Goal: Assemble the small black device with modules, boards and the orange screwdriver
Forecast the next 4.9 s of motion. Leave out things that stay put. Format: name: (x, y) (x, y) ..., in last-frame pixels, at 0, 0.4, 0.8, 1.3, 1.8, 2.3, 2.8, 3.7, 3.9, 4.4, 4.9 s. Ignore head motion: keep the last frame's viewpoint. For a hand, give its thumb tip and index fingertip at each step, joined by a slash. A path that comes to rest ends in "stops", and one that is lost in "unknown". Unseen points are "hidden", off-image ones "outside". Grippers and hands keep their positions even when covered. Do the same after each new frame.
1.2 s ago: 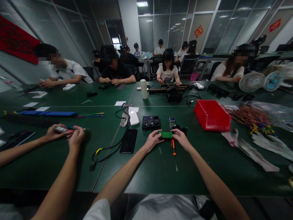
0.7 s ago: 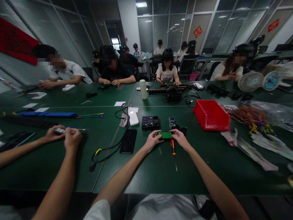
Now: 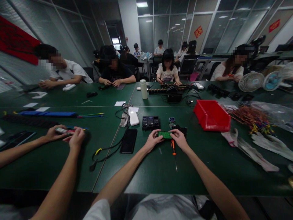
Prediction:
black cover plate: (180, 128) (180, 128) (180, 128) (180, 130) (180, 131) (183, 129) (183, 126) (165, 135) stops
right hand: (171, 134)/(171, 132) (172, 133)/(171, 132) (170, 136)/(169, 133) (177, 131)/(176, 130) (180, 134)/(181, 130) (183, 132)/(184, 130) (188, 127)/(188, 126) (171, 137)/(169, 133) (170, 139)/(169, 132) (170, 138)/(168, 132) (170, 139)/(167, 134)

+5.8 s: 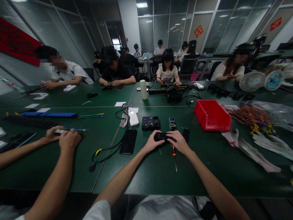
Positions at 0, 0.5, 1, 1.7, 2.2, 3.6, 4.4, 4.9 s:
orange screwdriver: (174, 151) (174, 151) (174, 151) (174, 151) (174, 151) (174, 150) (176, 134) (176, 132)
left hand: (164, 141)/(162, 133) (164, 141)/(162, 133) (164, 140)/(162, 133) (160, 135)/(162, 133) (158, 134)/(161, 133) (160, 136)/(162, 131) (159, 137)/(160, 130) (158, 136)/(156, 128)
right hand: (169, 140)/(166, 135) (170, 139)/(167, 135) (170, 139)/(166, 135) (169, 140)/(166, 135) (169, 141)/(167, 135) (170, 142)/(172, 142) (182, 129)/(181, 133) (183, 128)/(183, 131)

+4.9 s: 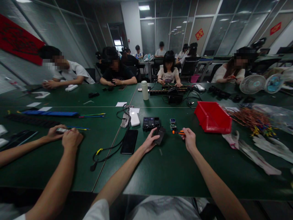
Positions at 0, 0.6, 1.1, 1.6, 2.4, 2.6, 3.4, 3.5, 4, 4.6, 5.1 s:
right hand: (185, 129)/(184, 132) (185, 129)/(184, 131) (183, 130)/(183, 131) (181, 131)/(181, 128) (181, 131)/(182, 128) (181, 132)/(182, 129) (178, 132)/(178, 134) (178, 133)/(177, 134) (176, 135)/(177, 133) (176, 136)/(177, 134) (176, 134)/(176, 135)

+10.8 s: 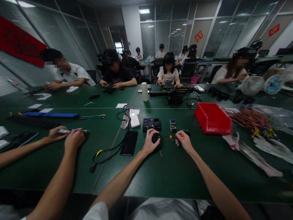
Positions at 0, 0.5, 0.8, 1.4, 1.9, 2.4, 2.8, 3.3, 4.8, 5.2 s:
small black device with green circuit board: (156, 137) (156, 137) (156, 138) (156, 137) (156, 137) (155, 137) (156, 137) (156, 137) (161, 142) (163, 143)
black cover plate: (155, 137) (155, 137) (155, 138) (155, 137) (155, 137) (155, 137) (155, 137) (155, 137) (160, 141) (162, 141)
right hand: (178, 135)/(177, 136) (178, 134)/(178, 133) (177, 134)/(177, 136) (178, 134)/(178, 133) (178, 136)/(179, 132) (177, 135)/(177, 133) (176, 135)/(175, 134) (177, 134)/(178, 135) (167, 141)/(166, 138) (167, 141)/(168, 140)

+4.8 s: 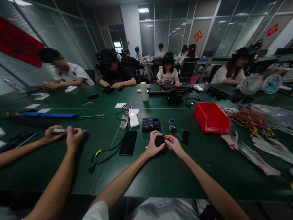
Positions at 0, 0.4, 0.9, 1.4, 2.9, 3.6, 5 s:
left hand: (164, 143)/(162, 135) (165, 144)/(164, 136) (166, 145)/(165, 136) (165, 143)/(164, 136) (159, 137)/(158, 130) (160, 138)/(158, 131) (162, 140)/(160, 134)
right hand: (166, 141)/(165, 138) (166, 140)/(167, 139) (165, 141)/(167, 140) (165, 141)/(166, 139) (166, 145)/(166, 137) (168, 144)/(167, 136) (172, 136)/(170, 134)

